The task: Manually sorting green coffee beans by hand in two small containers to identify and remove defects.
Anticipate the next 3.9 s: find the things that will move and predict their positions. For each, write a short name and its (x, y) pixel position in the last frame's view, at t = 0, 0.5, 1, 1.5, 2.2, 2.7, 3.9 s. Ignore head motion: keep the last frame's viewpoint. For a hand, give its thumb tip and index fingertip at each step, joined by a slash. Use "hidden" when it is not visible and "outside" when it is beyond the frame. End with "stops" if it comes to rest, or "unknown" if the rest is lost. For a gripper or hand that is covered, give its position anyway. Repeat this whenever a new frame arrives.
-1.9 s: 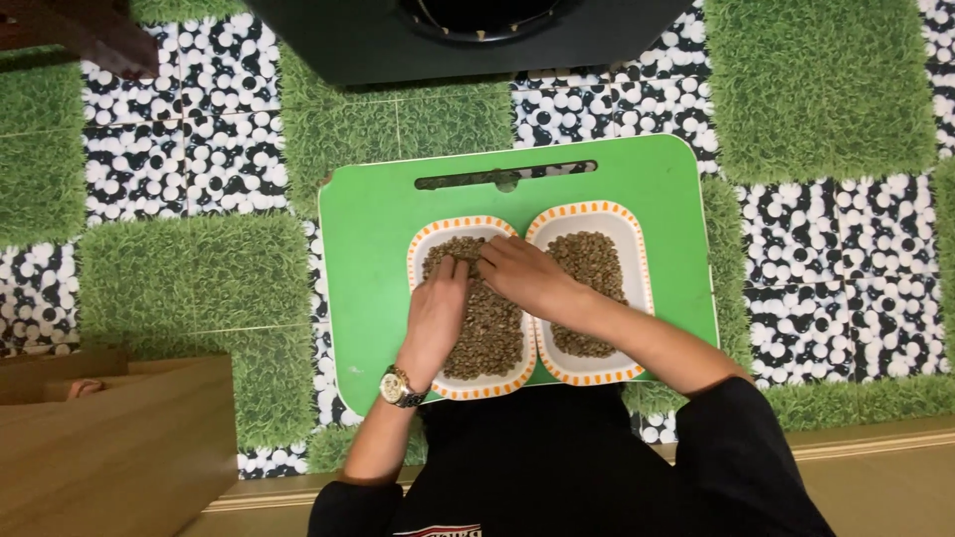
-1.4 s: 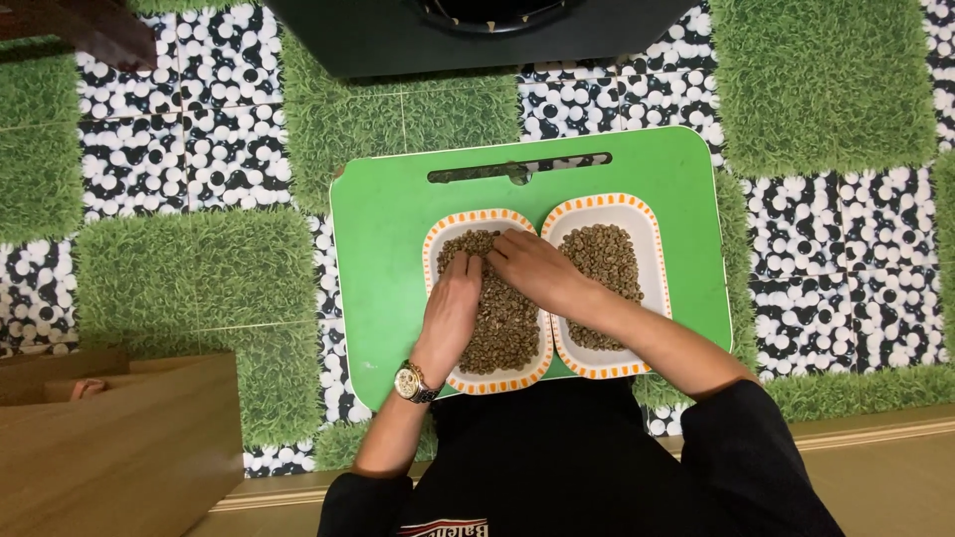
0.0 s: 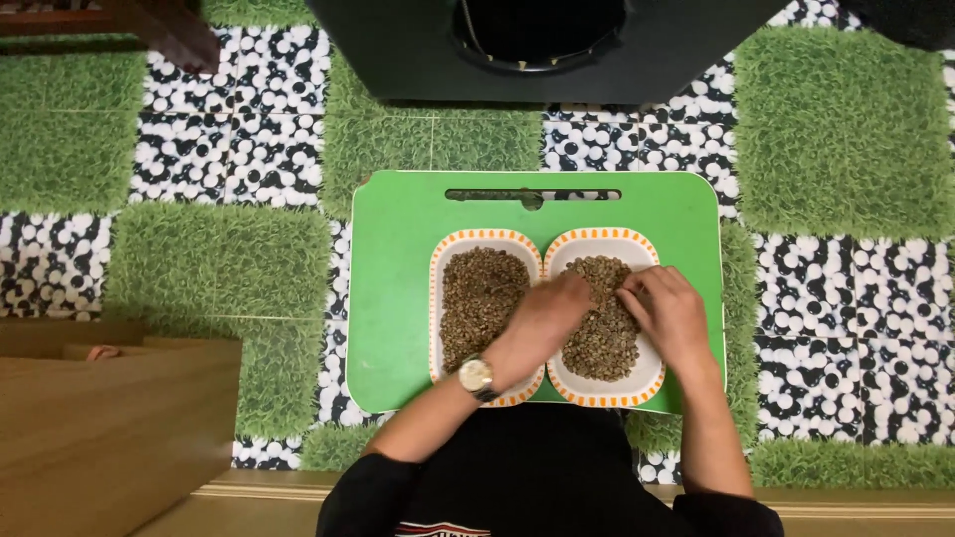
left hand: (581, 301)/(578, 292) (479, 297)/(482, 275) (479, 288)/(479, 285) (476, 284)/(478, 279) (597, 308)/(584, 300) (468, 286)/(486, 281) (476, 285)/(475, 281)
right hand: (624, 293)/(629, 288) (513, 294)/(516, 278) (501, 288)/(512, 282) (524, 286)/(520, 276) (614, 286)/(618, 283) (526, 294)/(528, 287) (508, 290)/(506, 279)

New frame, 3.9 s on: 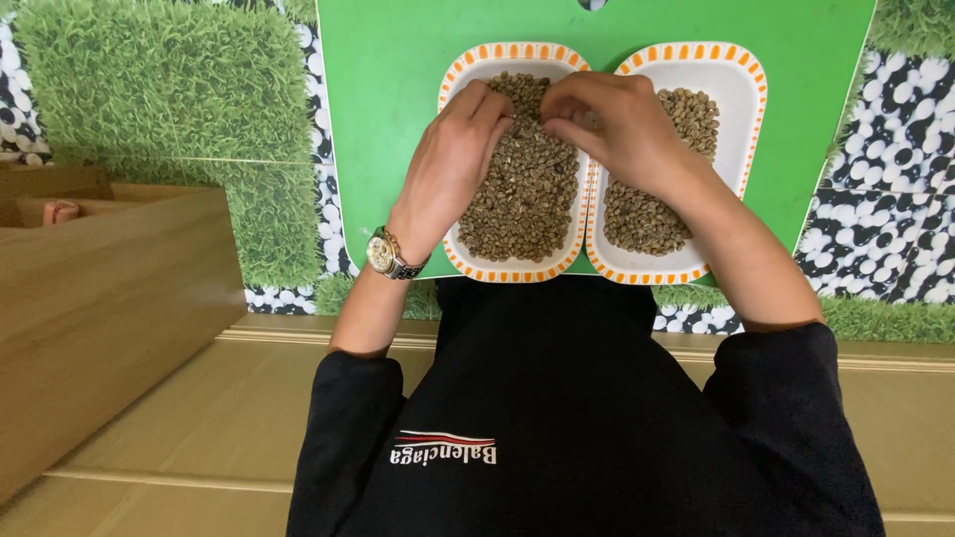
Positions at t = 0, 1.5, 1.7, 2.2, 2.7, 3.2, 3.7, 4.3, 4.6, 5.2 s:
left hand: (506, 123)/(505, 116) (665, 105)/(680, 92) (671, 86)/(678, 78) (700, 70)/(697, 80) (611, 86)/(612, 87) (508, 213)/(502, 211) (471, 169)/(480, 164) (462, 128)/(474, 101) (464, 123)/(476, 108) (461, 125)/(481, 105)
right hand: (550, 130)/(549, 112) (686, 169)/(696, 154) (686, 168)/(693, 159) (718, 164)/(723, 158) (658, 151)/(660, 144) (539, 216)/(553, 212) (560, 163)/(572, 148) (526, 109)/(515, 87) (534, 108)/(519, 95) (535, 118)/(532, 106)

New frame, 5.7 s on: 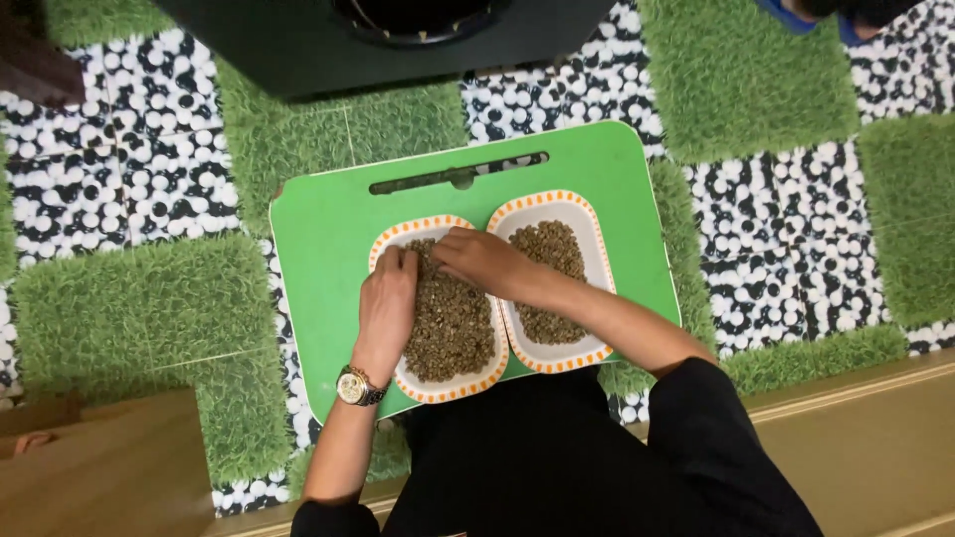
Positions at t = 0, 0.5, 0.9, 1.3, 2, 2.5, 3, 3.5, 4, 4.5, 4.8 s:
green coffee bean: hidden hidden hidden (479, 283) (508, 291) (489, 281) hidden hidden hidden hidden hidden
left hand: (404, 275)/(412, 265) (404, 274)/(412, 264) (428, 282)/(437, 276) (479, 286)/(475, 287) (502, 295)/(497, 281) (487, 288)/(480, 280) (426, 271)/(415, 262) (411, 278)/(422, 272) (449, 304)/(457, 296) (438, 308)/(439, 306) (378, 290)/(378, 278)
right hand: (442, 265)/(437, 257) (444, 271)/(443, 261) (445, 278)/(449, 275) (489, 284)/(491, 282) (511, 297)/(515, 282) (501, 281)/(496, 279) (550, 270)/(550, 264) (520, 276)/(524, 267) (462, 298)/(461, 293) (494, 307)/(498, 304) (530, 286)/(535, 281)

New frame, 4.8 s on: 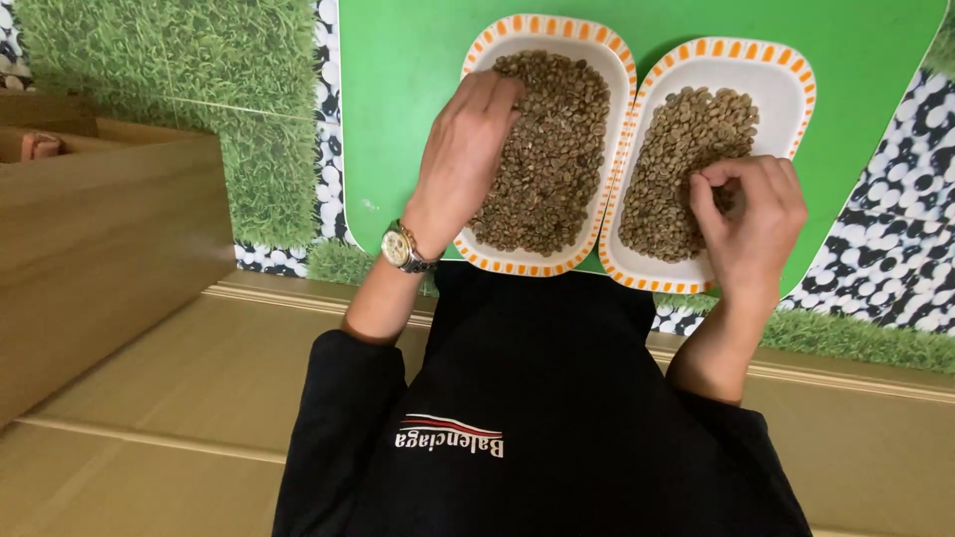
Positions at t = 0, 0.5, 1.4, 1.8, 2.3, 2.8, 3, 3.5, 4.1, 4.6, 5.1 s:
green coffee bean: hidden hidden hidden (617, 170) (711, 189) hidden hidden hidden hidden hidden hidden
left hand: (512, 111)/(520, 94) (526, 115)/(542, 104) (523, 137)/(559, 120) (611, 179)/(628, 172) (697, 197)/(724, 190) (735, 198)/(770, 198) (733, 198)/(757, 200) (654, 205)/(689, 191) (521, 132)/(524, 117) (519, 111)/(537, 82) (521, 106)/(533, 75)
right hand: (698, 179)/(713, 178) (695, 182)/(709, 180) (630, 167)/(633, 167) (620, 176)/(619, 168) (708, 188)/(720, 185) (717, 200)/(727, 195) (720, 200)/(729, 195) (721, 181)/(729, 176) (594, 101)/(584, 73) (591, 99)/(590, 85) (576, 98)/(558, 76)

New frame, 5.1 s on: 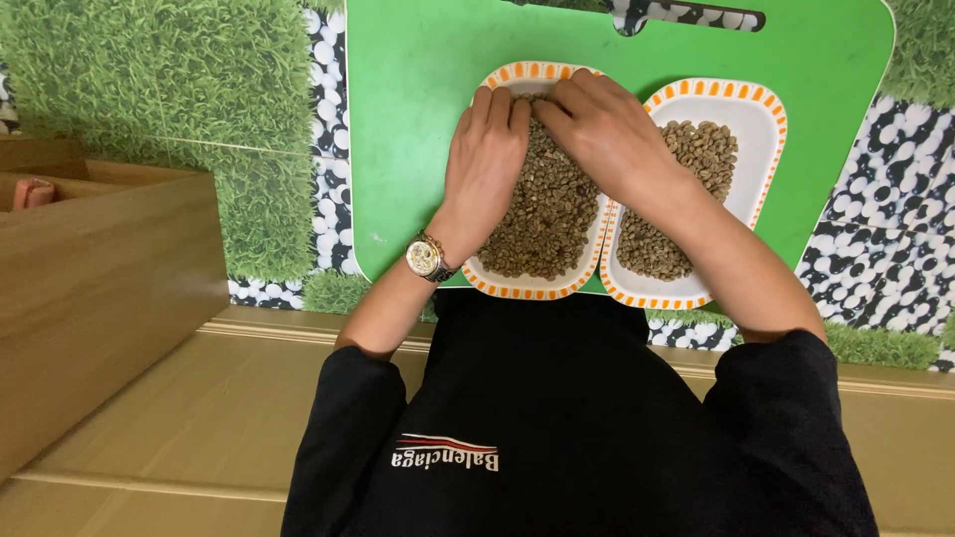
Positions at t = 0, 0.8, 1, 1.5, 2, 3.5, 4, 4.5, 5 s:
left hand: (509, 134)/(519, 105) (513, 138)/(522, 117) (516, 138)/(531, 114) (552, 138)/(556, 128) (661, 172)/(685, 176) (547, 128)/(559, 120) (673, 215)/(680, 211) (704, 174)/(722, 173) (612, 145)/(583, 151)
right hand: (561, 124)/(542, 105) (580, 137)/(590, 129) (641, 149)/(652, 144) (718, 168)/(735, 161) (718, 164)/(733, 166) (657, 170)/(674, 168) (673, 208)/(677, 198) (724, 191)/(727, 189) (729, 155)/(745, 150)

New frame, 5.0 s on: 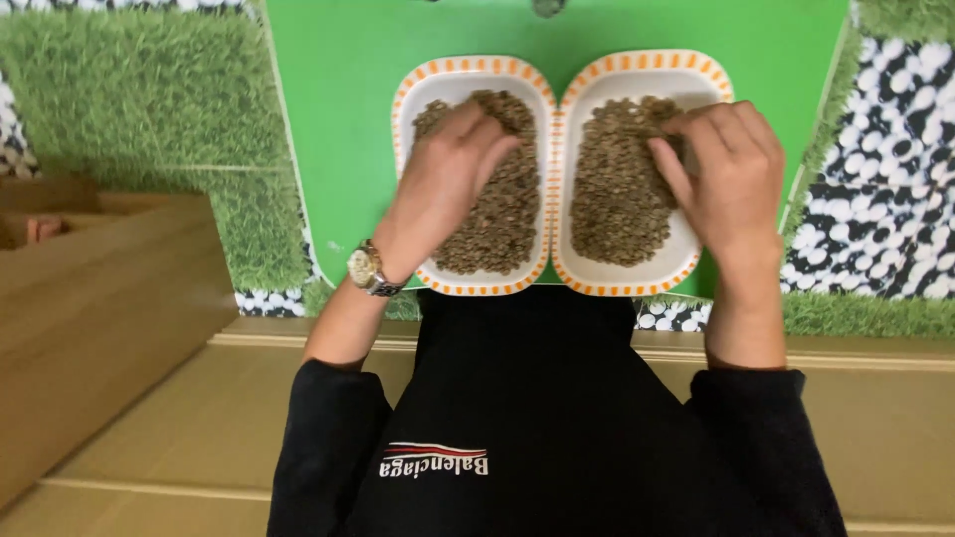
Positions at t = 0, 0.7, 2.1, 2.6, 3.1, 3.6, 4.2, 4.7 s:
left hand: (518, 143)/(496, 151) (436, 150)/(440, 131) (514, 158)/(505, 156) (606, 146)/(634, 137) (560, 162)/(563, 155) (431, 192)/(414, 180) (435, 178)/(436, 170) (428, 182)/(436, 169)
right hand: (658, 137)/(672, 129) (476, 133)/(477, 121) (565, 158)/(576, 151) (655, 171)/(669, 165) (623, 174)/(638, 163) (490, 178)/(482, 153) (470, 157)/(471, 151) (480, 164)/(481, 155)

